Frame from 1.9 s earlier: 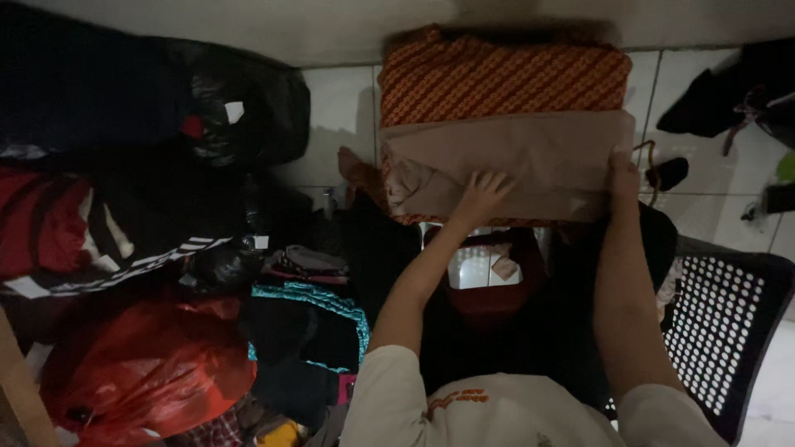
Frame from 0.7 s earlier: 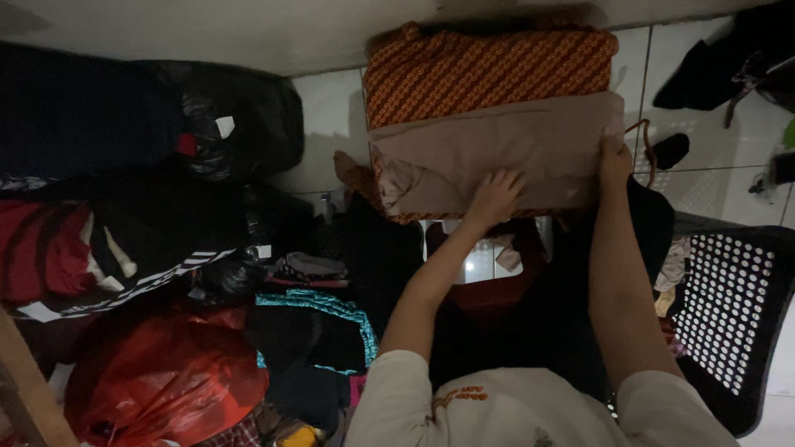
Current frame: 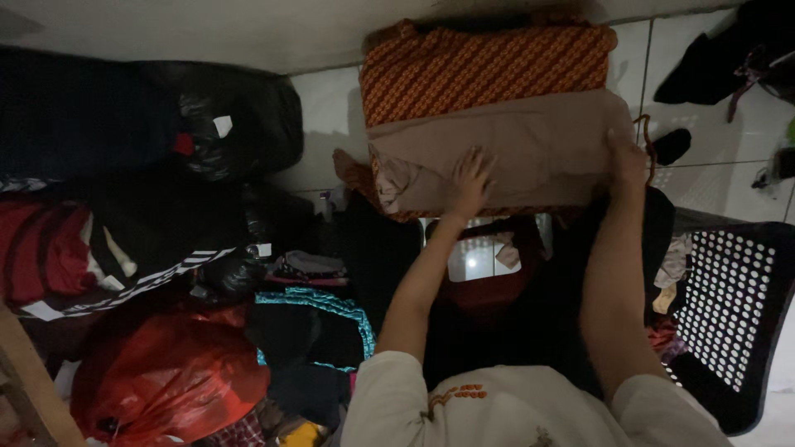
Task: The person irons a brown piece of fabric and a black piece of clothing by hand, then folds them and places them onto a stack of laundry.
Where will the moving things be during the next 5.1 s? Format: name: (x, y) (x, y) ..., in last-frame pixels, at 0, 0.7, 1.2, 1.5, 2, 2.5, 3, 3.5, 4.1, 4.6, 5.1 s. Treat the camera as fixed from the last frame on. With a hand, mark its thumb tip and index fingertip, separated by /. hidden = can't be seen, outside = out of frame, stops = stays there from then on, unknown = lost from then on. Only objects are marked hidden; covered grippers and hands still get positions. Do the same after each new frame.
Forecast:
light brown fabric garment: (499, 154) (437, 163) (433, 165) (423, 171) (417, 163) (445, 155) (477, 132) (469, 153) (466, 158) (468, 159) (459, 164)
left hand: (495, 179)/(494, 156) (397, 165)/(390, 155) (385, 158)/(371, 150) (363, 155)/(357, 148) (485, 132)/(501, 125) (425, 91)/(441, 86) (401, 191)/(412, 180) (489, 218)/(487, 190) (484, 233)/(476, 212) (474, 235)/(482, 227) (458, 212)/(450, 203)
right hand: (609, 130)/(617, 141) (421, 194)/(430, 171) (470, 172)/(495, 147) (461, 187)/(489, 168) (459, 201)/(466, 192) (493, 169)/(494, 167) (516, 211)/(511, 199) (504, 186)/(517, 176) (500, 199)/(502, 190) (504, 183)/(508, 187) (555, 179)/(561, 174)

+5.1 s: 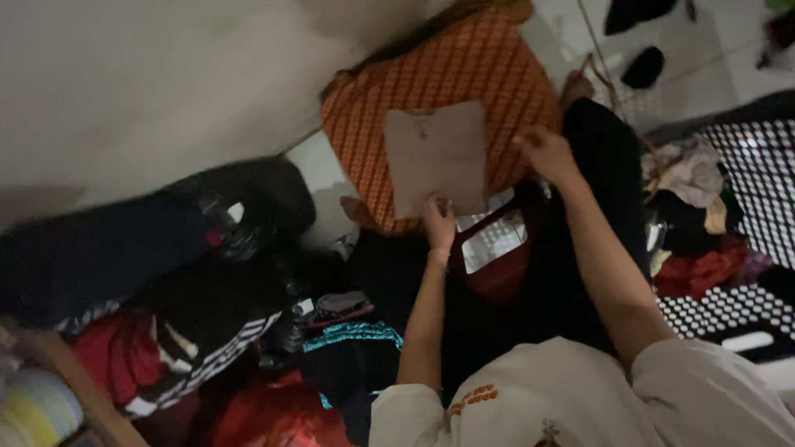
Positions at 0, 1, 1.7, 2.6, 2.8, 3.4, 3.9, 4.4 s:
light brown fabric garment: (436, 159) (441, 159) (428, 161) (442, 157) (457, 157) (467, 144) (460, 157) (458, 143)
electric clothes iron: hidden (677, 238) (704, 220) (742, 208) (764, 165) (456, 181) (451, 131) (479, 193)
left hand: (450, 201)/(441, 196) (463, 203)/(447, 198) (447, 204)/(426, 215) (433, 205)/(421, 208) (417, 201)/(396, 205) (426, 199)/(427, 198) (421, 191)/(418, 192) (416, 196)/(417, 195)
right hand: (518, 138)/(526, 133) (632, 226)/(652, 223) (598, 73)/(637, 5) (737, 191)/(736, 195) (780, 151)/(789, 151) (439, 188)/(456, 168) (447, 139)/(457, 118) (485, 208)/(479, 192)

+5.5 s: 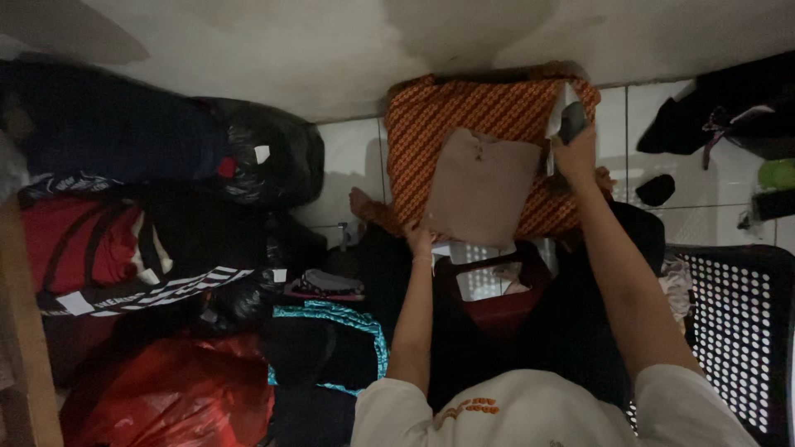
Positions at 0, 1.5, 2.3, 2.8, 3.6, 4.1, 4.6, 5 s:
light brown fabric garment: (481, 187) (433, 246) (343, 331) (340, 338) (344, 328) (342, 320) (330, 317) (320, 336)
electric clothes iron: (568, 127) (589, 166) stops
left hand: (428, 214)/(417, 216) (338, 271)/(340, 266) (373, 402)/(375, 405) (352, 412)/(332, 424) (337, 340)/(308, 343) (333, 331)/(306, 334) (326, 321)/(298, 323) (427, 259)/(407, 237)
right hand: (552, 136)/(587, 120) (452, 249)/(446, 236) (387, 327)/(374, 337) (391, 344)/(372, 351) (383, 360)/(356, 344) (377, 352)/(352, 335) (367, 325)/(351, 306) (442, 276)/(436, 246)

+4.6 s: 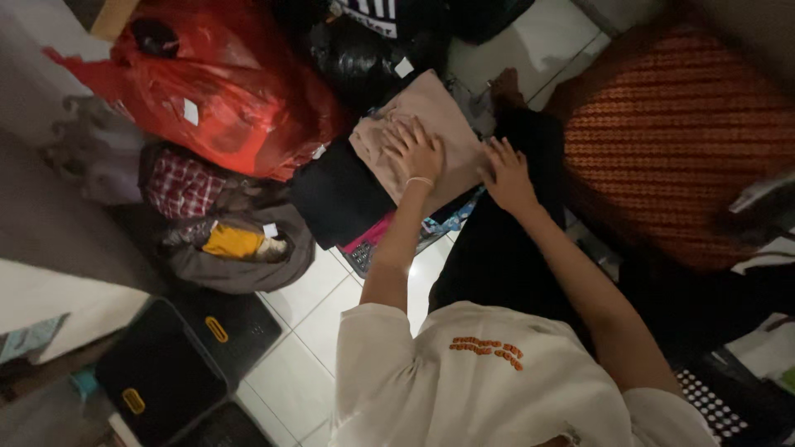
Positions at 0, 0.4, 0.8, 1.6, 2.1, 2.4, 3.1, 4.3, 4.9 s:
light brown fabric garment: (420, 143) (399, 147) stops
black garment with patterned trim: hidden hidden (680, 376) (680, 376) (674, 392) (698, 405) (771, 407) (726, 238) (700, 230)
left hand: (435, 139)/(411, 118) (597, 164)/(615, 128) (729, 324)/(782, 317) (685, 394)/(684, 394) (681, 391)/(679, 390) (677, 390)/(675, 389) (672, 336)/(678, 342) (658, 235)/(677, 207) (633, 217)/(630, 214)
right hand: (481, 172)/(485, 144) (590, 190)/(617, 161) (725, 313)/(755, 308) (612, 371)/(612, 375) (629, 374)/(620, 376) (644, 402)/(637, 390) (615, 357)/(605, 334) (655, 249)/(672, 224) (646, 253)/(686, 230)

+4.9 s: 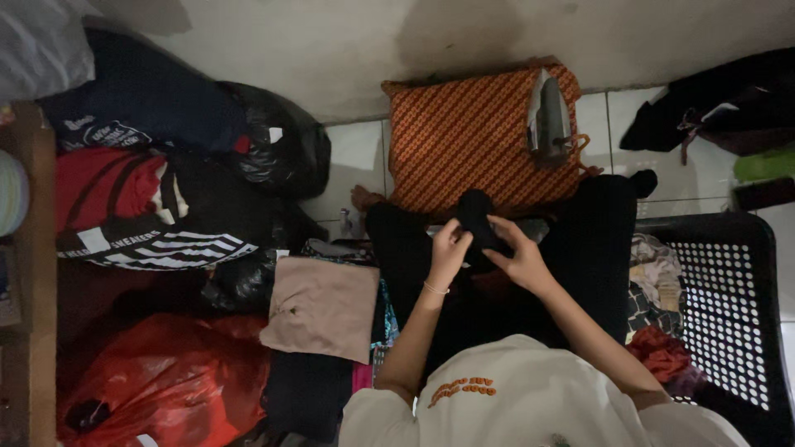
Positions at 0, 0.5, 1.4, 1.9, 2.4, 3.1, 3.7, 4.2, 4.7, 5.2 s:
black garment with patterned trim: (477, 223) (502, 236) (519, 236) (483, 222) (511, 230) (523, 229) (505, 255) (418, 191) (464, 208) (468, 212)
left hand: (472, 232)/(470, 230) (443, 225)/(459, 209) (571, 302)/(573, 285) (410, 209)/(418, 204) (548, 264)/(540, 231) (558, 294)/(563, 271) (461, 227)/(455, 205) (418, 227)/(388, 199) (417, 209)/(406, 200) (408, 200)/(398, 194)
right hand: (486, 252)/(491, 219) (562, 212)/(562, 199) (493, 213)/(500, 193) (581, 207)/(581, 209) (501, 255)/(506, 231) (502, 215)/(502, 207) (531, 228)/(528, 231) (619, 198)/(622, 194) (531, 216)/(527, 193) (545, 222)/(540, 207)

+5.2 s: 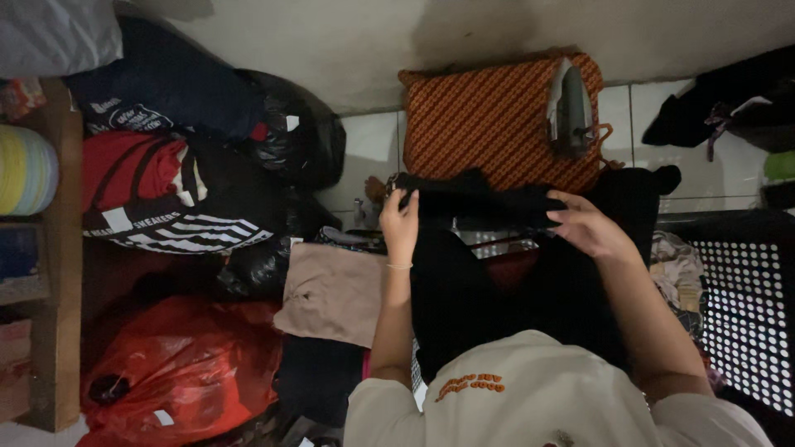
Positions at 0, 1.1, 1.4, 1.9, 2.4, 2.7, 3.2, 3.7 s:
black garment with patterned trim: (475, 206) (473, 216) (476, 213) (491, 206) (495, 203) (499, 192) (485, 207) (495, 224)
left hand: (414, 194)/(404, 188) (403, 212)/(396, 211) (391, 203)/(385, 201) (400, 205)/(406, 203) (407, 200)/(399, 192) (430, 188)/(423, 182) (494, 221)/(487, 199) (495, 233)/(500, 211)
right hand: (553, 216)/(548, 201) (563, 220)/(553, 220) (570, 219)/(560, 219) (580, 216)/(579, 207) (590, 200)/(599, 182) (573, 169)/(582, 172) (502, 224)/(504, 212) (506, 235)/(511, 220)

